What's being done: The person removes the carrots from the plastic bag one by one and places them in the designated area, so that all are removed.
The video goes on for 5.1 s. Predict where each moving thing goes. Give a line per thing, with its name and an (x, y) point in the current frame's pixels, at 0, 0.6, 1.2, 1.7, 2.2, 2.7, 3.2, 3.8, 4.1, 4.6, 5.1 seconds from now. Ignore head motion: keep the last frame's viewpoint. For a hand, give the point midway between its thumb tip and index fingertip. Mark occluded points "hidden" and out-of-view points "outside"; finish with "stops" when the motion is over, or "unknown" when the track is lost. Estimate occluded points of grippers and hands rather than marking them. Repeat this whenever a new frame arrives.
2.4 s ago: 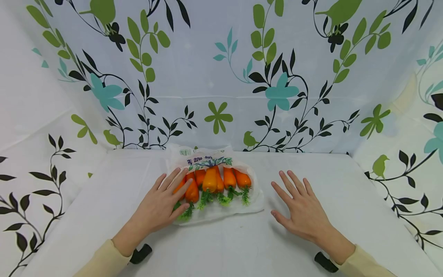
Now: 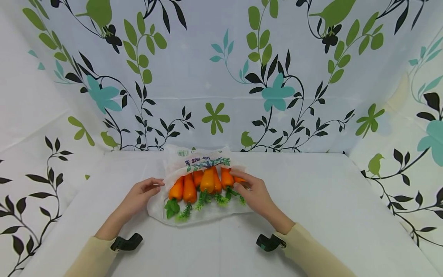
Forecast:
light orange toy carrot with feathery leaves: (208, 182) (208, 182) (208, 182) (208, 182) (208, 180) (209, 180) (210, 179) (212, 178) (214, 178) (217, 178) (221, 178)
right hand: (228, 178) (220, 176) (213, 175) (207, 177) (200, 181) (199, 183) (201, 184) (204, 181) (207, 180) (211, 180) (216, 180)

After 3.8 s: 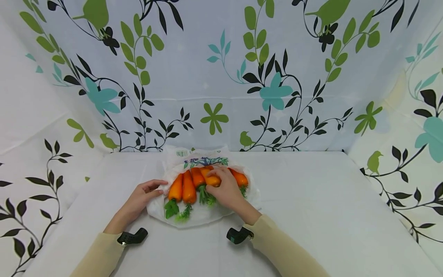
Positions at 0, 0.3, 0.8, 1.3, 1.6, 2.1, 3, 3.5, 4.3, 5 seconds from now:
light orange toy carrot with feathery leaves: (211, 178) (214, 178) (217, 178) (220, 178) (222, 179) (229, 178) (261, 184) (282, 178) (273, 181) (271, 181)
right hand: (204, 181) (207, 180) (210, 180) (216, 180) (220, 181) (229, 179) (262, 185) (280, 178) (272, 184) (270, 184)

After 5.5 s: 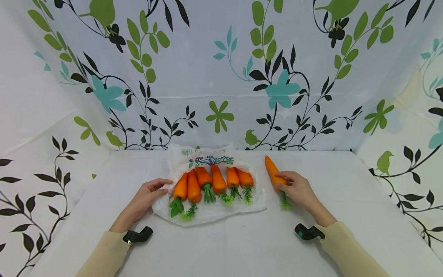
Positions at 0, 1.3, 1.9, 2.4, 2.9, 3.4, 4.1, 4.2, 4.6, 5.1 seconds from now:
right hand: (272, 179) (273, 176) (272, 174) (259, 175) (245, 178) (233, 179) (226, 182) (226, 182) (226, 185) (223, 188)

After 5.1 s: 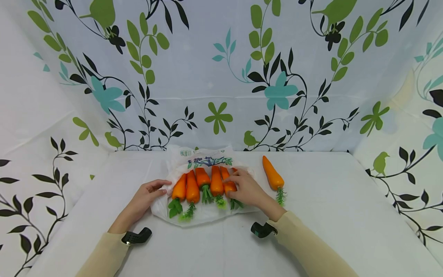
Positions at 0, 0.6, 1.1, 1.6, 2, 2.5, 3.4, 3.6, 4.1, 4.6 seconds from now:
orange toy carrot with broad leaves: (228, 181) (226, 180) (226, 180) (226, 179) (226, 181) (226, 181) (229, 180) (230, 180) (234, 180) (239, 179)
right hand: (222, 188) (222, 189) (222, 189) (222, 190) (222, 189) (221, 188) (225, 185) (227, 185) (232, 186) (238, 185)

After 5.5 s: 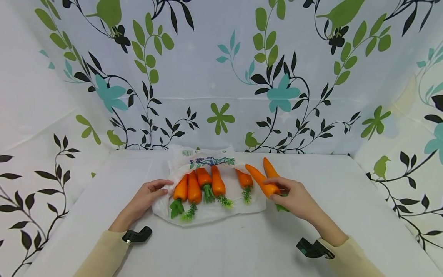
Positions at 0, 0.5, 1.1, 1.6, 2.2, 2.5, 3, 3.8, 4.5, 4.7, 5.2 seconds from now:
orange toy carrot with broad leaves: (263, 182) (279, 182) (290, 178) (291, 179) (291, 180) (289, 180) stops
right hand: (263, 190) (277, 188) (288, 184) (288, 185) (288, 187) (287, 186) (285, 187) (284, 184) (288, 179) (283, 179) (270, 181)

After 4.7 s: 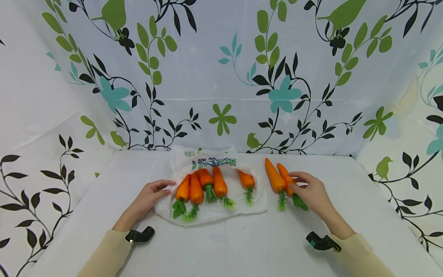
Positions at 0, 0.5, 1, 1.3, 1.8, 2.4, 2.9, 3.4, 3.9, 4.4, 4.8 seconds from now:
right hand: (285, 179) (272, 181) (254, 181) (245, 182) (234, 183) (226, 183) (221, 183) (217, 185) (213, 188) stops

